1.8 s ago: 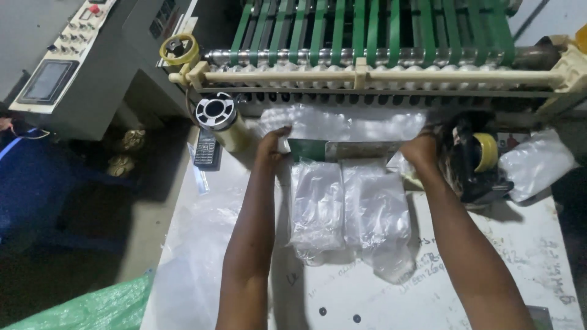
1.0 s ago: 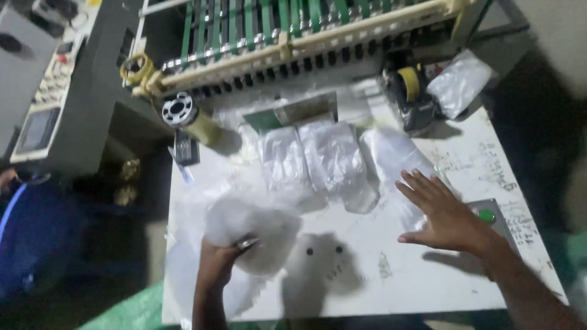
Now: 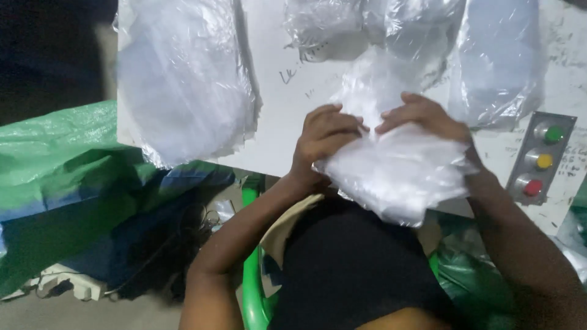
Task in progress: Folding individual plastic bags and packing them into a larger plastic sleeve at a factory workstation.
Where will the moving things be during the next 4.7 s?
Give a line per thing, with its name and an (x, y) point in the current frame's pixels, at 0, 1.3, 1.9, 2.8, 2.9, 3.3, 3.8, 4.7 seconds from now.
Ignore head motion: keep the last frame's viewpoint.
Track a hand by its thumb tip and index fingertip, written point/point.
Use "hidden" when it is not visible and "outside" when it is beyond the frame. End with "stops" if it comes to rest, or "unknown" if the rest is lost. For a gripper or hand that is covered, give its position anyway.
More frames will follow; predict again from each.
stack of clear plastic bags: (387, 147) (360, 156) (368, 160) (388, 163) (391, 164) (489, 143) (399, 155) (381, 169)
clear plastic sleeve: hidden hidden (187, 71) (188, 73) (184, 73) (371, 146) (383, 139) (336, 131)
left hand: (367, 153)/(363, 142) (335, 146)/(324, 126) (159, 80)/(136, 67) (183, 91)/(180, 86) (169, 95)/(170, 94) (343, 126)/(340, 133) (347, 158)/(339, 147) (295, 146)/(290, 150)
right hand: (408, 162)/(392, 128) (359, 172)/(367, 148) (371, 168)/(377, 146) (389, 173)/(393, 151) (390, 171)/(397, 150) (486, 149)/(500, 142) (426, 182)/(399, 153) (394, 185)/(390, 152)

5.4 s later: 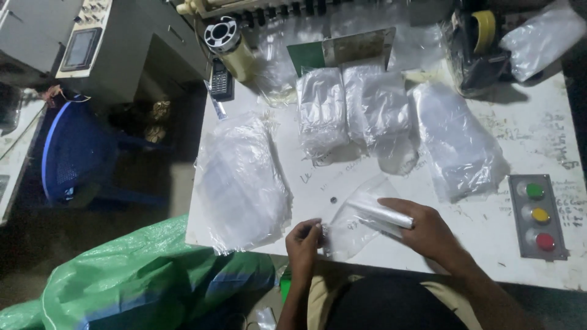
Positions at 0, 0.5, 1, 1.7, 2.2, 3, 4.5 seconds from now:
stack of clear plastic bags: (379, 214) (373, 223) (377, 206) (349, 193) (322, 197) stops
stack of clear plastic bags: (456, 142) (456, 142) (456, 142) (456, 142) (456, 142) (425, 216) (396, 209)
clear plastic sleeve: (356, 218) (360, 206) (354, 195) (349, 194) (322, 197) stops
left hand: (318, 226)/(321, 222) (348, 225)/(352, 217) (363, 221)/(353, 211) (381, 235)/(386, 229) (337, 197)/(325, 174) (404, 209)/(401, 198) (392, 211)/(386, 208)
right hand: (385, 232)/(380, 200) (384, 235)/(378, 216) (388, 209)/(383, 199) (378, 206)/(368, 212) (435, 159)/(418, 147) (425, 204)/(437, 200) (397, 231)/(407, 207)

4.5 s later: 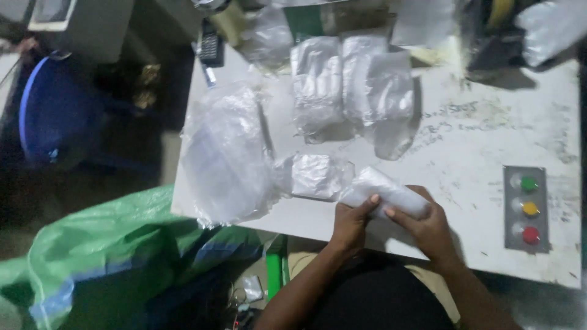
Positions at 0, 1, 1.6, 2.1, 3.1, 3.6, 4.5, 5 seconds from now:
stack of clear plastic bags: (385, 192) (390, 213) (404, 209) (424, 219) (419, 212) (386, 204) (400, 221) (382, 222)
clear plastic sleeve: hidden (230, 177) (384, 205) (378, 208) (387, 189) (379, 200) (399, 221) (382, 223)
left hand: (381, 195)/(375, 191) (229, 203)/(234, 202) (339, 189)/(366, 198) (354, 199)/(348, 197) (389, 213)/(402, 201) (408, 239)/(408, 237) (389, 205)/(394, 205) (375, 202)/(374, 199)
right hand: (384, 215)/(397, 191) (390, 216)/(386, 201) (419, 235)/(404, 217) (432, 231)/(426, 210) (415, 215)/(411, 196) (401, 210)/(398, 205) (409, 241)/(407, 217) (387, 202)/(386, 196)

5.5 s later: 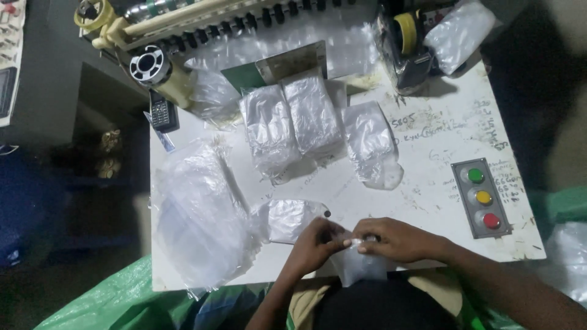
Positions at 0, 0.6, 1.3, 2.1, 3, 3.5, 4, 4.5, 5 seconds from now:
stack of clear plastic bags: (291, 220) (291, 220) (291, 220) (291, 220) (291, 220) (291, 220) (294, 216) (344, 240) (307, 106)
stack of clear plastic bags: (360, 259) (316, 213) (326, 214) (334, 202) (342, 232) (365, 232) hidden hidden hidden
clear plastic sleeve: (291, 220) (291, 220) (291, 220) (291, 220) (291, 220) (291, 220) (294, 216) (344, 240) (306, 107)
clear plastic sleeve: (360, 259) (316, 213) (326, 214) (334, 202) (342, 232) (365, 232) hidden hidden hidden
left hand: (350, 241)/(341, 234) (312, 223)/(309, 222) (328, 225)/(325, 223) (349, 214)/(348, 213) (340, 230)/(333, 202) (320, 231)/(310, 205) (303, 229)/(305, 220) (334, 243)/(331, 229) (309, 241)/(309, 238)
right hand: (357, 249)/(354, 247) (409, 42)/(418, 65) (407, 43)/(411, 52) (380, 160)/(381, 165) (343, 232)/(342, 224) (369, 240)/(367, 221) outside (362, 241)/(352, 234) (319, 157)/(315, 120)

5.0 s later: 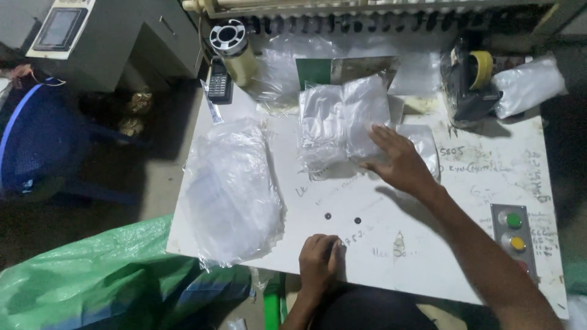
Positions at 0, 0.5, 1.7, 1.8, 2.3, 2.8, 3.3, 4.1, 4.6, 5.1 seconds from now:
sleeved packet of folded bags: (422, 149) (421, 169) (347, 116) stops
stack of clear plastic bags: (280, 66) (280, 66) (280, 66) (280, 66) (271, 50) (278, 161) (350, 225) (363, 249) (372, 215) (362, 220)
stack of clear plastic bags: (413, 72) (413, 72) (413, 72) (413, 72) (409, 73) (430, 147) (439, 161) stops
left hand: (337, 242)/(336, 239) (337, 242)/(336, 240) (271, 28)/(277, 66) (283, 19)/(284, 53) (293, 56)/(273, 58) (288, 177)/(272, 153) (320, 219)/(320, 214) (353, 242)/(348, 239) (354, 226)/(334, 202) (344, 214)/(319, 199)
right hand: (366, 164)/(372, 129) (429, 168)/(428, 166) (420, 60)/(436, 73) (407, 54)/(432, 63) (410, 79)/(426, 71) (426, 204)/(427, 156) (406, 220)/(382, 217) (384, 254)/(369, 218) (344, 286)/(346, 235) (357, 253)/(354, 218)

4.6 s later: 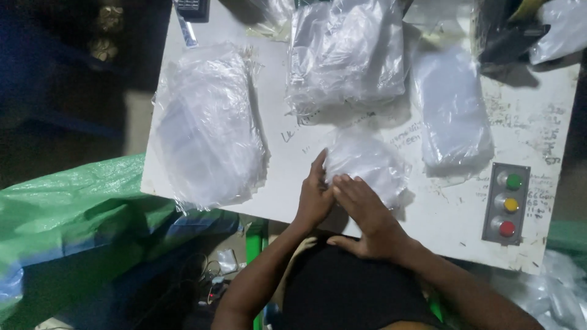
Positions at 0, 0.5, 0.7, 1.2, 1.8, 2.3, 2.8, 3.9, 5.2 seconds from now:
stack of clear plastic bags: (365, 170) (353, 175) (349, 173) (356, 186) (375, 187) (376, 199) (464, 182) (372, 207) (341, 157)
clear plastic sleeve: hidden hidden hidden hidden (200, 155) (201, 153) (337, 180) (343, 185) (337, 155)
left hand: (343, 181)/(325, 152) (333, 168)/(309, 148) (341, 184)/(319, 173) (354, 188)/(345, 172) (189, 188)/(189, 190) (182, 181)/(181, 182) (326, 169)/(331, 179) (332, 181)/(328, 176) (367, 198)/(368, 196)
right hand: (326, 241)/(333, 190) (344, 209)/(344, 171) (350, 187)/(354, 168) (353, 197)/(375, 175) (377, 193)/(380, 174) (377, 208)/(378, 187) (457, 193)/(459, 185) (373, 209)/(371, 182) (369, 165)/(365, 169)

